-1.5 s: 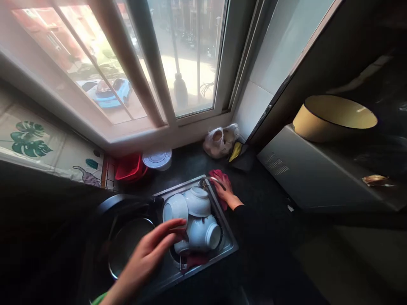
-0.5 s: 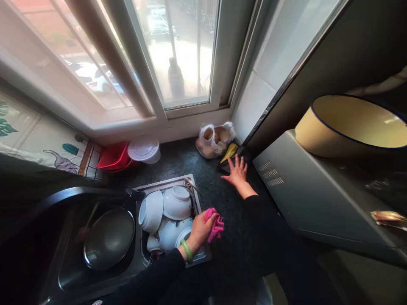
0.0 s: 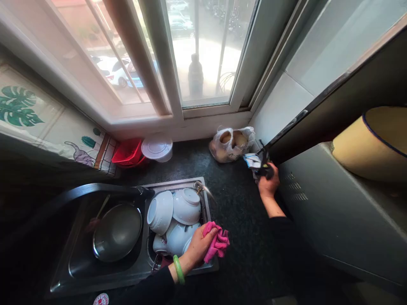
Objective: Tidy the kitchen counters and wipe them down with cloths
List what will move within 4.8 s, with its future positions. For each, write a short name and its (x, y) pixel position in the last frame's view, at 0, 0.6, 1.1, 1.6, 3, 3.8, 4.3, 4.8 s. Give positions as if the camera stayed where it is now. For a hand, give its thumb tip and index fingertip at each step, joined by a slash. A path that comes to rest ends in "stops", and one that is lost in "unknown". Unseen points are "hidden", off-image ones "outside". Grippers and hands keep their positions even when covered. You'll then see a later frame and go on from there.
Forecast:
pink cloth: (216, 241) (173, 258) (129, 265) (159, 243) (248, 160) (291, 236) (245, 220) (230, 219)
stack of grey and yellow cloths: (259, 164) (172, 143) (150, 149) (153, 143) stops
left hand: (218, 227)/(220, 232) (171, 240)/(178, 248) (126, 250)/(138, 251) (138, 253)/(170, 234) (205, 261)/(208, 255) (237, 301)/(235, 285) (243, 298)/(238, 285) (215, 300)/(214, 287)
right hand: (264, 173)/(266, 163) (175, 149)/(173, 139) (162, 158)/(153, 153) (155, 251)/(162, 230) (247, 162)/(249, 158) (287, 242)/(288, 236) (242, 225)/(242, 216) (225, 223)/(220, 214)

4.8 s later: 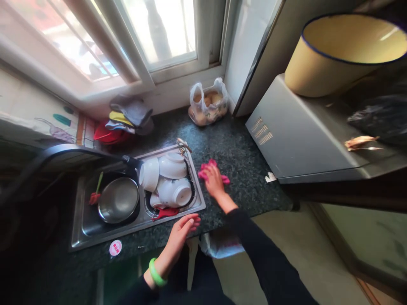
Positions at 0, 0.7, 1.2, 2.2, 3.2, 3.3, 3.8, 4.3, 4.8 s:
pink cloth: (212, 171) (227, 219) (229, 218) (209, 194) (206, 198) (206, 198) (225, 228) (224, 232) (93, 282)
left hand: (196, 218)/(198, 215) (209, 248)/(210, 240) (209, 252)/(211, 244) (198, 241)/(201, 234) (190, 230)/(193, 224) (188, 230)/(192, 225) (192, 237)/(197, 239) (182, 249)/(187, 245) (99, 278)/(91, 266)
right hand: (208, 175)/(203, 169) (233, 229)/(225, 231) (235, 226)/(227, 224) (207, 205)/(199, 197) (195, 204)/(196, 204) (196, 204)/(197, 206) (228, 229)/(222, 231) (223, 245)/(220, 246) (90, 288)/(100, 269)

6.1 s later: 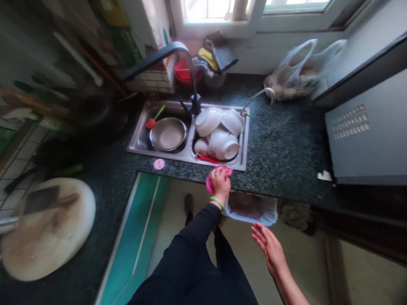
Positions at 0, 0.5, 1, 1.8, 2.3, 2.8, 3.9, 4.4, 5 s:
pink cloth: (218, 176) (276, 208) (257, 198) (212, 166) (265, 181) (241, 166) (284, 187) (240, 208) (240, 190)
left hand: (225, 176)/(228, 171) (278, 210)/(283, 207) (254, 194)/(257, 193) (204, 174)/(206, 171) (223, 185)/(219, 177) (204, 183)/(202, 171) (203, 183)/(201, 170) (206, 185)/(203, 173) (211, 194)/(209, 183)
right hand: (262, 226)/(256, 224) (299, 246)/(285, 240) (254, 205)/(265, 192) (207, 174)/(201, 170) (265, 189)/(261, 181) (242, 168)/(243, 161) (289, 189)/(286, 180) (247, 210)/(239, 204) (240, 194)/(237, 192)

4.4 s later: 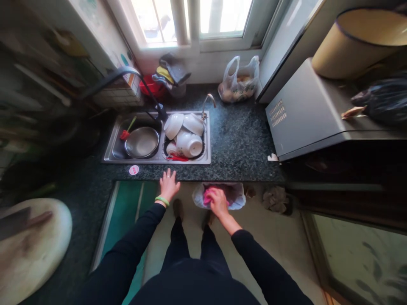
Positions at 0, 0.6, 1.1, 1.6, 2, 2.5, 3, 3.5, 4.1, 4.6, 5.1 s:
pink cloth: (208, 197) (209, 182) (202, 180) (254, 178) (232, 174) (273, 170) (241, 170) (215, 169) (209, 178) (218, 180) (184, 185)
left hand: (178, 182)/(175, 172) (183, 190)/(181, 180) (186, 190)/(182, 180) (193, 189)/(187, 179) (194, 191)/(187, 179) (194, 192)/(188, 179) (190, 189)/(188, 179) (191, 190)/(189, 180) (188, 193)/(188, 182) (210, 199)/(204, 189) unknown
right hand: (215, 197)/(207, 194) (209, 185)/(207, 184) (198, 183)/(195, 184) (257, 180)/(251, 175) (233, 180)/(228, 176) (270, 173)/(271, 167) (246, 176)/(240, 170) (219, 176)/(213, 170) (212, 188)/(209, 188) (219, 188)/(215, 188) (187, 188)/(184, 189)

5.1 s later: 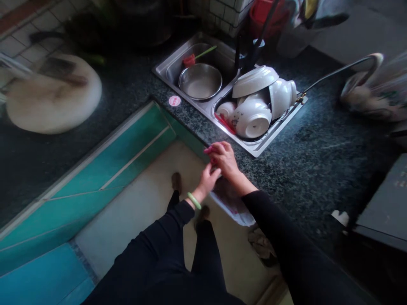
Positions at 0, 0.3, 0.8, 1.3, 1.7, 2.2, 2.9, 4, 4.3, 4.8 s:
pink cloth: (210, 152) (248, 180) (246, 175) (252, 180) (249, 175) (247, 173) (239, 175) (258, 205) (274, 207) (261, 197)
right hand: (211, 157)/(207, 155) (246, 189)/(241, 189) (245, 181)/(244, 176) (252, 180)/(252, 174) (248, 179)/(248, 174) (246, 178)/(245, 173) (235, 181)/(231, 173) unknown

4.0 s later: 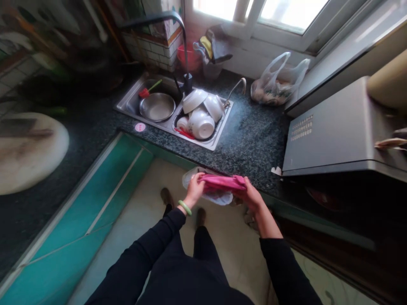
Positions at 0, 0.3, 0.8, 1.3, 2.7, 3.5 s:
pink cloth: (223, 183) (230, 180) (222, 177) (215, 161) (145, 132) (116, 117)
left hand: (204, 181)/(206, 175) (214, 190)/(214, 174) (211, 177)/(213, 175) (215, 167)/(219, 165) (107, 144)/(101, 134) (106, 147)/(102, 135)

